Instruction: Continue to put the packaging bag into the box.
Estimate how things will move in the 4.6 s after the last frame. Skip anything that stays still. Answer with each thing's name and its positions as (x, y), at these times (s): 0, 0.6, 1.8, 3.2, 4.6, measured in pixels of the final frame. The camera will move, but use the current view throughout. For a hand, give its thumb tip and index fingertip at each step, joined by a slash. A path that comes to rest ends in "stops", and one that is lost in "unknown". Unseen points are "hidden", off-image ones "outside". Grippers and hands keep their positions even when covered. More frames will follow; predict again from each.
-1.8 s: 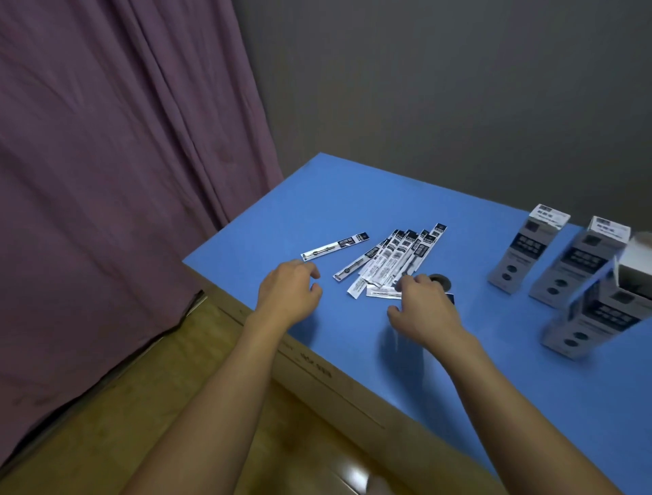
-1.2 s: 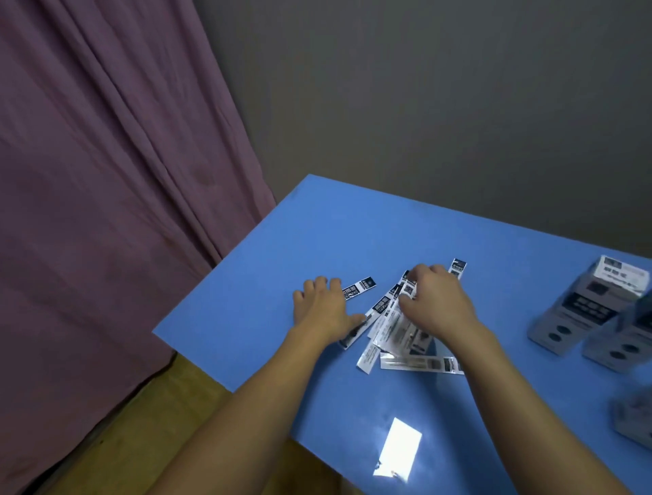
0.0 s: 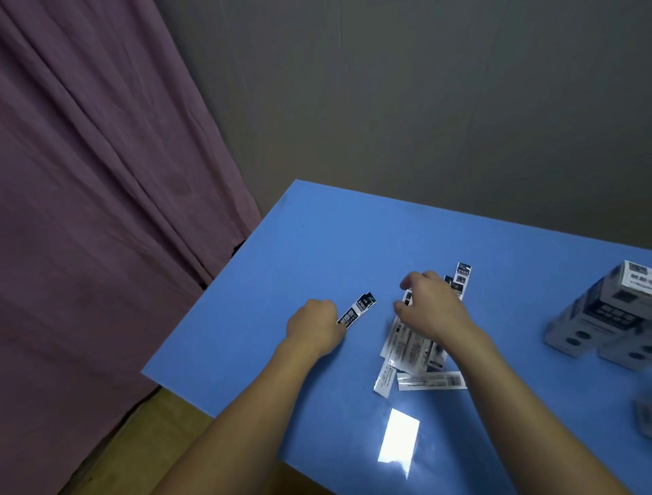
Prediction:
open white and black carton: (644, 413) (644, 413) (644, 413) outside outside
bunch of pen refill packets: (346, 317) (337, 332) (563, 461) outside outside
left hand: (335, 323)/(325, 327) (327, 334)/(319, 338) (533, 458)/(520, 473) outside outside
right hand: (398, 299)/(404, 282) (403, 359)/(412, 344) outside outside outside

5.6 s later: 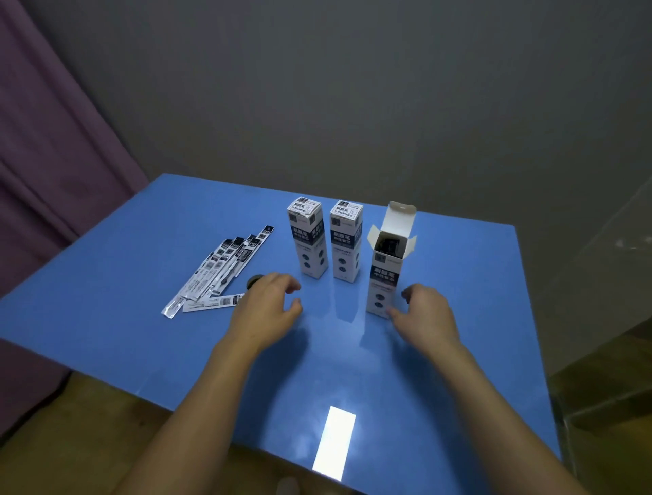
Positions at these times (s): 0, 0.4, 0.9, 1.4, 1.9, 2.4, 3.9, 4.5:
bunch of pen refill packets: (206, 272) (206, 272) (206, 272) (206, 272) (206, 272) (213, 257) (175, 254) (207, 290)
left hand: (297, 297)/(299, 288) (236, 327)/(234, 314) (152, 341)/(158, 321) (106, 329)/(119, 317) (153, 279)/(157, 275) (208, 267)/(200, 260) (163, 260)/(164, 257) (194, 298)/(186, 293)
right hand: (390, 306)/(405, 297) (334, 334)/(338, 315) (257, 329)/(262, 315) (219, 330)/(228, 319) (223, 284)/(231, 277) (244, 257)/(253, 251) (212, 290)/(223, 288) (248, 363)/(268, 357)

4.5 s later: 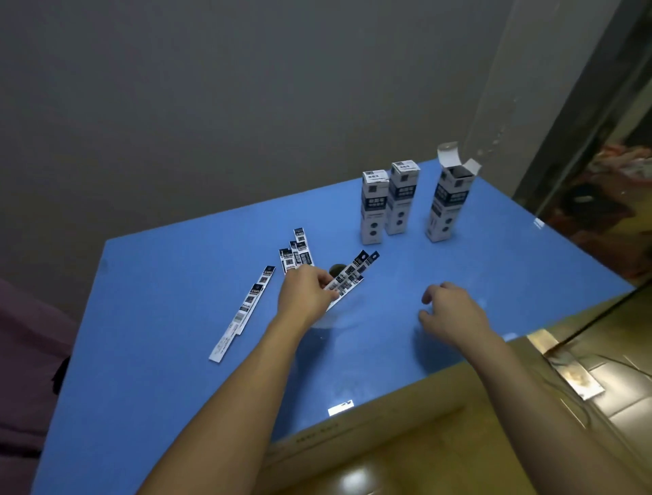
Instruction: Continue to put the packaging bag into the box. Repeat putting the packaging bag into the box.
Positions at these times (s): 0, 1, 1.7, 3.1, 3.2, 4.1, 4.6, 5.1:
open white and black carton: (449, 201) (449, 201) (449, 201) (440, 204) (440, 203) (448, 207) (442, 214) (441, 210)
bunch of pen refill packets: (341, 283) (421, 266) (416, 240) (414, 186) (434, 162) (487, 142) (484, 168) hidden
left hand: (336, 295)/(334, 291) (421, 275)/(419, 271) (417, 251)/(419, 248) (432, 198)/(422, 187) (451, 178)/(443, 163) (501, 159)/(501, 138) (496, 173)/(492, 161) (459, 173)/(460, 170)
right hand: (424, 307)/(426, 297) (523, 284)/(517, 275) (485, 230)/(477, 219) (454, 211)/(452, 193) (457, 211)/(455, 191) (476, 209)/(474, 187) (475, 214)/(472, 192) (472, 207)/(473, 190)

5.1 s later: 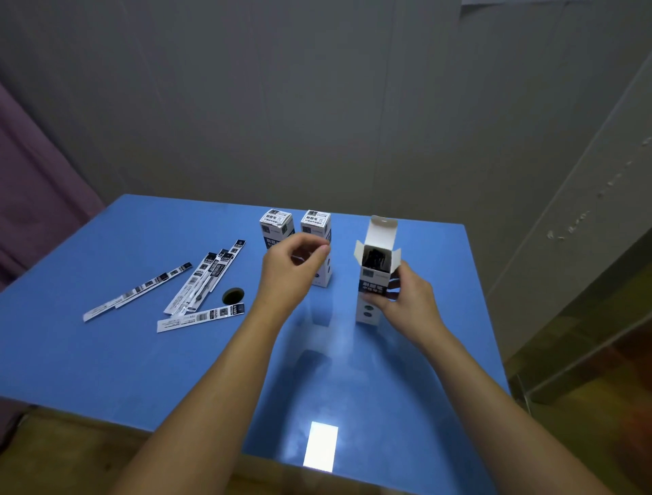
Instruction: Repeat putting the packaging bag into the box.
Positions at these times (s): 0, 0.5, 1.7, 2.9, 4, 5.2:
bunch of pen refill packets: (139, 291) (139, 291) (139, 291) (149, 286) (107, 303) (116, 291)
left hand: (325, 249)/(327, 246) (288, 303)/(292, 303) (54, 392)/(66, 378) (132, 294)/(140, 283) (119, 302)/(109, 298) (108, 300)/(105, 296)
right hand: (363, 295)/(381, 276) (376, 300)/(392, 293) (171, 336)/(178, 316) (180, 269)/(188, 259) (165, 276)/(175, 267) (165, 314)/(184, 303)

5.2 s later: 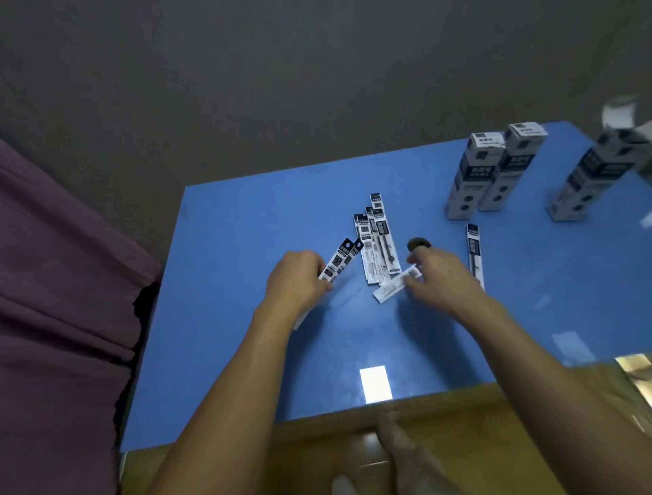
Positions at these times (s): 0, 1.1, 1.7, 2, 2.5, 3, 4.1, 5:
open white and black carton: (593, 173) (593, 173) (593, 173) (593, 173) (605, 167) (630, 149) (619, 151) (580, 167)
bunch of pen refill packets: (329, 274) (578, 264) (601, 217) (605, 195) (625, 156) outside outside hidden
left hand: (327, 285)/(320, 283) (565, 278)/(557, 277) (595, 227)/(592, 225) (599, 210)/(595, 208) (612, 173)/(604, 169) outside outside (545, 209)/(529, 204)
right hand: (406, 276)/(408, 261) outside outside (627, 211)/(631, 186) (592, 188)/(585, 163) (618, 173)/(620, 147) (622, 170)/(627, 138) (598, 183)/(599, 172)

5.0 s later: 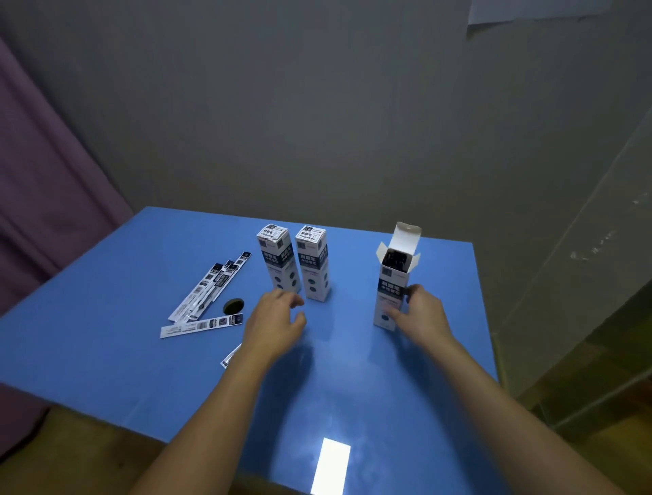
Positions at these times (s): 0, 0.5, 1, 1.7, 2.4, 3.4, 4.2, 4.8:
open white and black carton: (392, 289) (382, 297) stops
bunch of pen refill packets: (196, 292) (196, 292) (196, 292) (196, 292) (196, 285) (158, 277) (176, 293) (241, 328)
left hand: (301, 311)/(301, 302) (231, 343)/(231, 333) (123, 366)/(129, 355) (128, 324)/(134, 319) (192, 289)/(187, 286) (148, 283)/(152, 281) (160, 299)/(165, 301) (225, 331)/(230, 335)
right hand: (388, 309)/(405, 300) (350, 343)/(353, 330) (245, 343)/(247, 330) (211, 313)/(215, 302) (218, 279)/(224, 271) (197, 285)/(204, 281) (217, 337)/(234, 327) (293, 416)/(317, 403)

